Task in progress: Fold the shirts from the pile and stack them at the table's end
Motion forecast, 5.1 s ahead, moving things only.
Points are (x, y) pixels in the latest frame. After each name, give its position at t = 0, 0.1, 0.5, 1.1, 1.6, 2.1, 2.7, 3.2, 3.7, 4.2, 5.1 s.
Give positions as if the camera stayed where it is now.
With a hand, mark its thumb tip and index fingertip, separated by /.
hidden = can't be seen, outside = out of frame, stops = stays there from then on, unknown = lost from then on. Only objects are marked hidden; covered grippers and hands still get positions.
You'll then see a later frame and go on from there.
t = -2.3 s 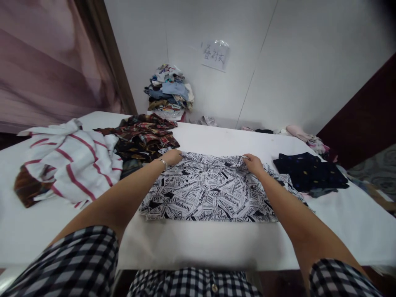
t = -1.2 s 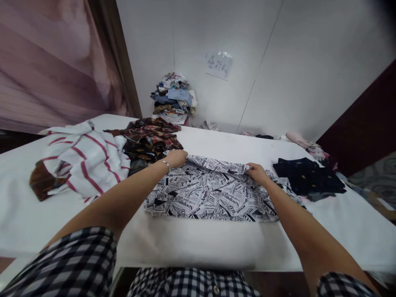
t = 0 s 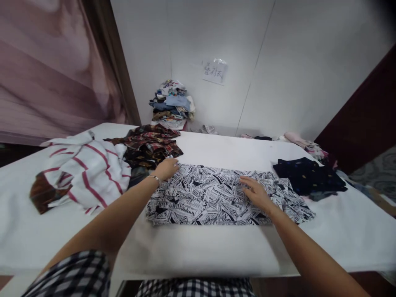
black-and-white newspaper-print shirt: (222, 196) (223, 196) (218, 196) (219, 197) (221, 195) (217, 193) (219, 192) (222, 197) (224, 194) (235, 197) (255, 198)
left hand: (180, 166)/(179, 164) (183, 166)/(182, 162) (176, 163)/(174, 164) (188, 181)/(188, 178) (181, 173)/(181, 174) (186, 178)/(190, 178) (185, 180)/(190, 178) (191, 177)/(190, 170) unknown
right hand: (244, 188)/(237, 182) (236, 188)/(232, 182) (232, 194)/(229, 187) (258, 184)/(255, 176) (259, 181)/(257, 175) (287, 184)/(289, 185) (292, 184)/(292, 182) (246, 183)/(248, 177) (248, 183)/(250, 178) (196, 193)/(198, 182) (231, 171)/(226, 164)

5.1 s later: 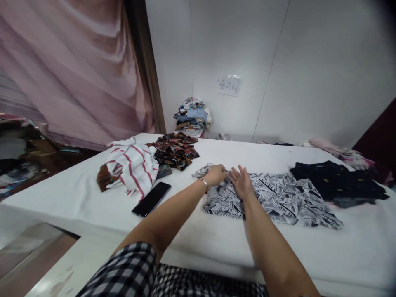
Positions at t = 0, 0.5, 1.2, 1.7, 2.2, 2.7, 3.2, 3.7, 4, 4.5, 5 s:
black-and-white newspaper-print shirt: (266, 196) (267, 196) (260, 196) (252, 194) (239, 196) (252, 198) (252, 198) (234, 200) (236, 200) (234, 200) (233, 190)
left hand: (226, 173)/(224, 173) (218, 180)/(215, 178) (218, 187)/(216, 187) (210, 180)/(210, 181) (216, 174)/(215, 173) (230, 178)/(228, 177) (232, 183)/(227, 176) (213, 182)/(208, 176) (229, 175)/(227, 167) (238, 178)/(237, 174) unknown
right hand: (241, 170)/(237, 164) (236, 172)/(239, 165) (253, 173)/(251, 169) (225, 185)/(225, 180) (229, 177)/(228, 171) (260, 195)/(263, 184) (255, 194)/(255, 181) (267, 223)/(269, 215) (254, 225)/(254, 223) (244, 207)/(246, 212) (257, 195)/(258, 193)

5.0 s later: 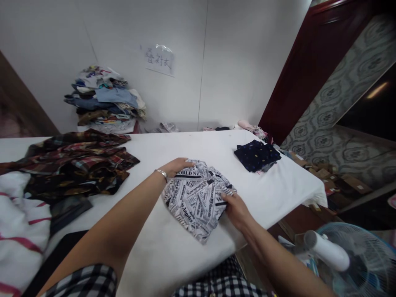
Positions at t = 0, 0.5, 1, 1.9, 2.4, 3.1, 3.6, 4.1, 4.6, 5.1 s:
black-and-white newspaper-print shirt: (198, 198) (200, 170) (201, 197) (202, 198) (201, 196) (205, 196) (200, 194) stops
right hand: (222, 194)/(221, 190) (233, 185)/(231, 168) (232, 205)/(226, 186) (221, 189)/(219, 185) (215, 212)/(209, 206) (197, 209)/(190, 198) (214, 209)/(211, 197) (226, 201)/(225, 184) (222, 189)/(220, 177) (213, 203)/(204, 212)

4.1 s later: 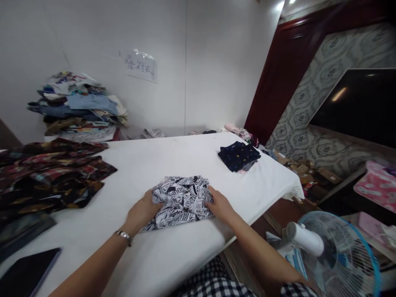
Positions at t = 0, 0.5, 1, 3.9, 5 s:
black-and-white newspaper-print shirt: (180, 201) (176, 201) (178, 201) (241, 153) (242, 155)
left hand: (162, 201)/(155, 191) (155, 209)/(150, 199) (159, 206)/(155, 197) (151, 225)/(158, 218) (50, 210)/(52, 199)
right hand: (208, 203)/(207, 186) (205, 191)/(202, 180) (193, 206)/(184, 216) (238, 159)/(242, 157) (165, 211)/(160, 209)

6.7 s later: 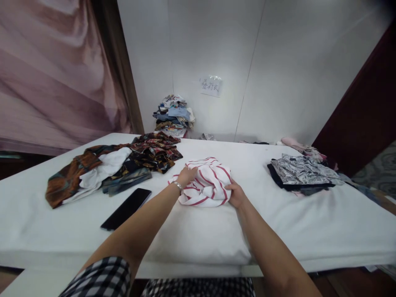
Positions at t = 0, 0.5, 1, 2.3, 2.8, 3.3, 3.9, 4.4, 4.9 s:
white shirt with red stripes: (205, 181) (205, 164) (229, 176) (216, 178) (215, 177) (209, 173) (206, 179) (208, 188) (220, 183)
left hand: (198, 168)/(195, 169) (213, 132)/(214, 133) unknown
right hand: (226, 189)/(222, 176) (230, 176)/(234, 171) (250, 174)/(248, 170) unknown

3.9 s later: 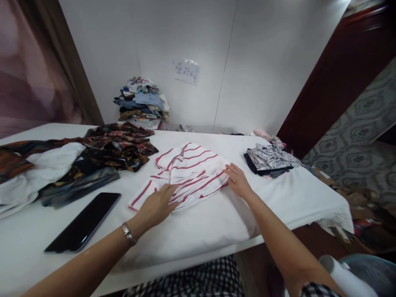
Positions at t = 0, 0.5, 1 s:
white shirt with red stripes: (187, 174) (190, 183) (201, 177)
left hand: (177, 202)/(179, 191) (199, 213)/(200, 216) (192, 196)/(192, 181)
right hand: (228, 179)/(223, 172) (233, 199)/(229, 185) (259, 183)/(256, 178)

